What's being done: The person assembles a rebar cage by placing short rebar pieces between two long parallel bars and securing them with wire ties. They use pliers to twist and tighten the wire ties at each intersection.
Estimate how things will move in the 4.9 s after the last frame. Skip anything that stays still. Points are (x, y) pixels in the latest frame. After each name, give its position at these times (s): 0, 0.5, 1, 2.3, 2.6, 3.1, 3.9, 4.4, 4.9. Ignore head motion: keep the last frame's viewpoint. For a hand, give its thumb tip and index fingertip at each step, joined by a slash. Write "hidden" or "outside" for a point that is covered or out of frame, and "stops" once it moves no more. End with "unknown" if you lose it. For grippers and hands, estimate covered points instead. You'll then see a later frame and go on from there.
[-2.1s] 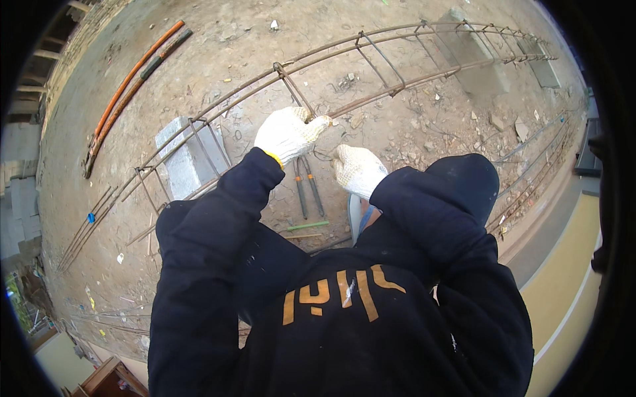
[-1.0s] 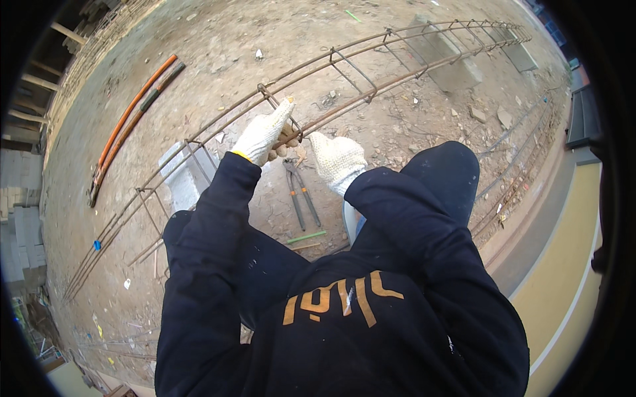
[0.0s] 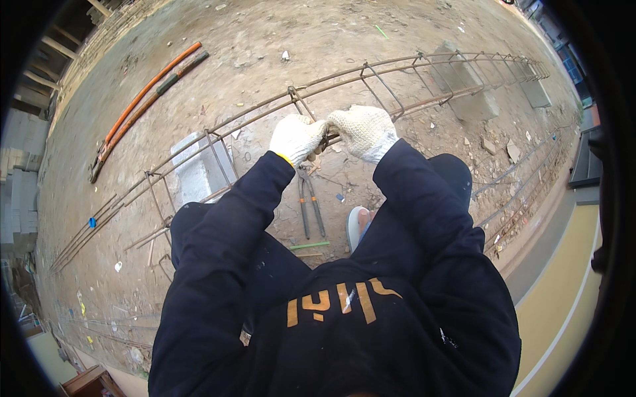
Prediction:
thin tie wire: (327, 134) (328, 135) (325, 138) (325, 147) (324, 146) (323, 142) (318, 143) (320, 142) (332, 140)
left hand: (324, 121)/(319, 142) (325, 129)/(317, 146) (325, 136)/(314, 150) (325, 135)/(316, 147) (325, 134)/(317, 148) (320, 130)/(314, 145) (313, 135)/(313, 141) (319, 151)/(318, 141) (324, 151)/(323, 146)
right hand: (340, 130)/(336, 123) (330, 125)/(336, 120) (344, 142)/(337, 128) (331, 158)/(336, 151) (331, 152)/(333, 147) (338, 151)/(338, 144) (329, 153)/(324, 143) (328, 145)/(324, 138) (355, 132)/(344, 123)

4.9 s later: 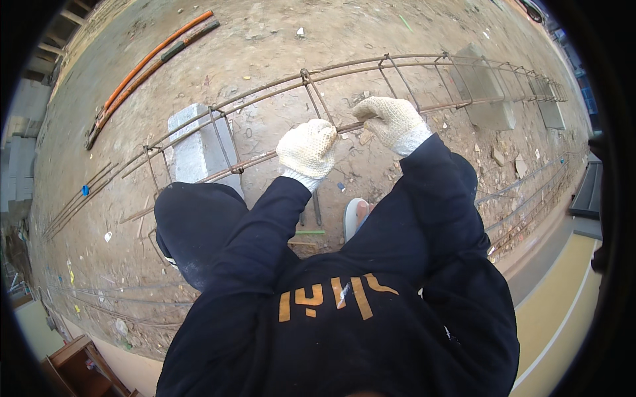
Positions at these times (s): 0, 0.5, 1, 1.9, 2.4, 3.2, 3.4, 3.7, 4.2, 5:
black pliers with orange bands: (316, 206) (316, 206) (316, 206) (316, 206) (316, 206) (316, 206) (316, 206) (287, 185) (286, 195) (411, 148)
thin tie wire: (343, 129) (337, 135) (332, 130) (336, 124) (331, 123) (325, 136) stops
left hand: (332, 139)/(332, 134) (323, 140)/(329, 131) (328, 141)/(333, 135) (336, 124)/(331, 122) (331, 124)/(326, 124) (280, 134)/(283, 126) (297, 180)/(293, 177) (308, 189)/(293, 184) (345, 188)/(335, 189) (398, 207)/(418, 207)
right hand: (368, 124)/(358, 113) (346, 141)/(345, 134) (341, 121)/(340, 120) (348, 126)/(334, 137) (341, 122)/(327, 134) (334, 176)/(348, 199) (311, 219)/(319, 213) (323, 206)/(328, 202) (355, 189)/(365, 184) (450, 148)/(458, 137)

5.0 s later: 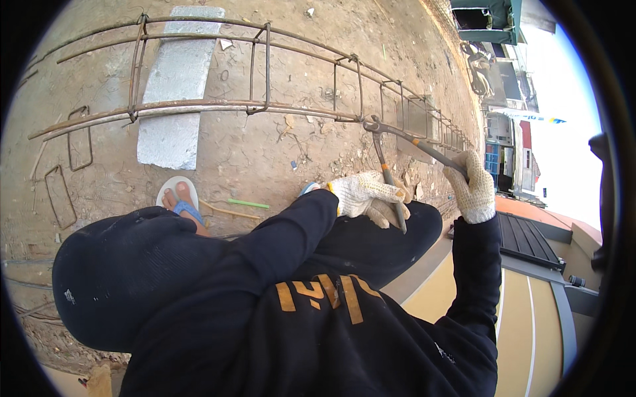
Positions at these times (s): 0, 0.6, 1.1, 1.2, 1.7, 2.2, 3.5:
left hand: (399, 196)/(404, 200) (408, 190)/(412, 196) (418, 181)/(427, 188) (418, 181)/(427, 189) (427, 174)/(438, 181) (427, 182)/(426, 188) (395, 114)/(397, 136)
right hand: (448, 169)/(456, 165) (449, 167)/(457, 161) (453, 166)/(460, 159) (452, 165)/(459, 158) (449, 171)/(454, 167) (460, 156)/(436, 174) (429, 202)/(432, 166)

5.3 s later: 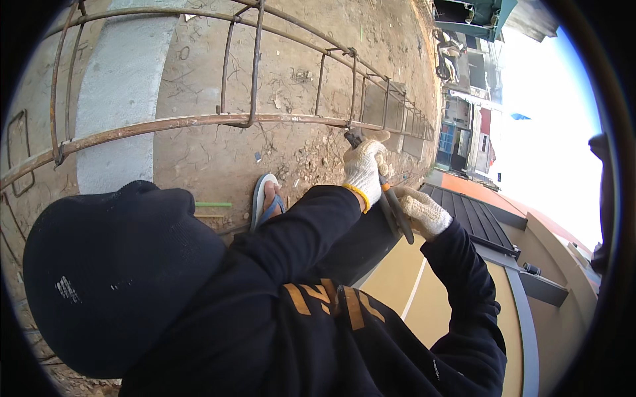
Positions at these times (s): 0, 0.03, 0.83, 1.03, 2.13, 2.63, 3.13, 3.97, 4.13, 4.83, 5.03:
black pliers with orange bands: (384, 185) (384, 186) (410, 154) (401, 169) (381, 179) (405, 153) (410, 132) (414, 141) (421, 127) (420, 146) (416, 159)
left hand: (378, 143)/(379, 143) (379, 142)/(379, 142) (402, 127)/(405, 137) (400, 142)/(396, 151) (386, 146)/(389, 151) (393, 128)/(398, 141) (388, 107)/(399, 120) (396, 111)/(402, 124) (394, 106)/(408, 120) (403, 107)/(415, 123) (403, 119)/(412, 138)
right hand: (402, 201)/(385, 197) (399, 204)/(384, 198) (423, 187)/(440, 165) (400, 215)/(425, 199) (395, 185)/(400, 208) (412, 190)/(423, 147) (438, 138)/(421, 116) (447, 180)/(435, 175) (462, 154)/(456, 146) (454, 160)/(450, 140) (438, 187)/(431, 182)

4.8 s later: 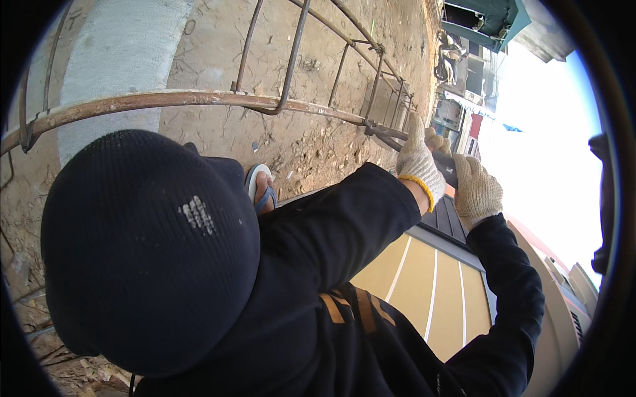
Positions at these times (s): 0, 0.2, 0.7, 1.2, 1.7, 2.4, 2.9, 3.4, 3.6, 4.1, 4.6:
black pliers with orange bands: (429, 158) (425, 171) (411, 167) (392, 186) (385, 186) (362, 186) (344, 178) (306, 171) (239, 146) (228, 135) (268, 142)
thin tie wire: (368, 124) (368, 125) (366, 123) (366, 127) (367, 125) (367, 126) (358, 122) (349, 118) stops
thin tie wire: hidden hidden hidden hidden hidden hidden hidden hidden hidden (449, 224) (327, 123)
left hand: (419, 116)/(428, 135) (417, 129)/(423, 149) (419, 142)/(412, 151) (407, 145)/(399, 164) (394, 146)/(388, 157) (378, 147)/(373, 159) (367, 148)/(377, 152) (309, 144)/(309, 140) (252, 119)/(247, 116) (229, 144)/(216, 126) (264, 167)/(252, 151)
right hand: (460, 177)/(459, 157) (444, 204)/(435, 196) (419, 205)/(430, 192) (410, 219)/(390, 227) (380, 225)/(376, 216) (362, 216)/(355, 216) (337, 216)/(350, 209) (323, 217)/(333, 211) (396, 244)/(411, 221) (450, 307)/(457, 299) (313, 125)/(316, 124)

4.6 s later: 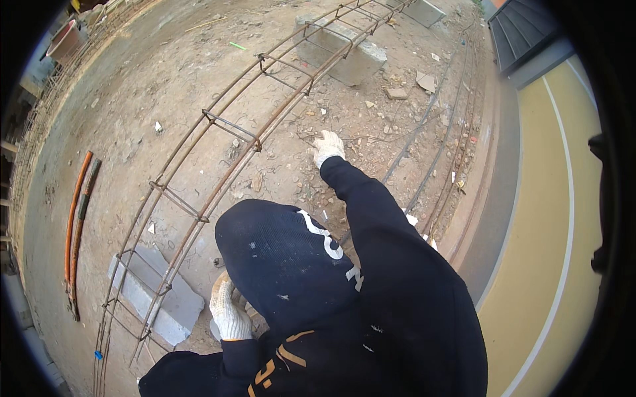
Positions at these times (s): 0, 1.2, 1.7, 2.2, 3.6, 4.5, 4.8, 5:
black pliers with orange bands: (220, 264) (241, 273) stops
thin tie wire: (312, 137) (177, 317) (239, 288) (180, 278) (163, 276) (171, 279) (172, 282) (177, 275)
left hand: (223, 282)/(223, 273) (139, 322)/(137, 312) (214, 287)/(200, 281) (191, 284)/(182, 281) (175, 271)/(176, 265) (175, 277)/(180, 275) stops
right hand: (311, 151)/(316, 143) (253, 292)/(254, 283) (307, 251)/(298, 245) (214, 265)/(206, 257) (146, 276)/(150, 265) (187, 276)/(175, 275) (188, 278)/(167, 278) (178, 278)/(166, 258)

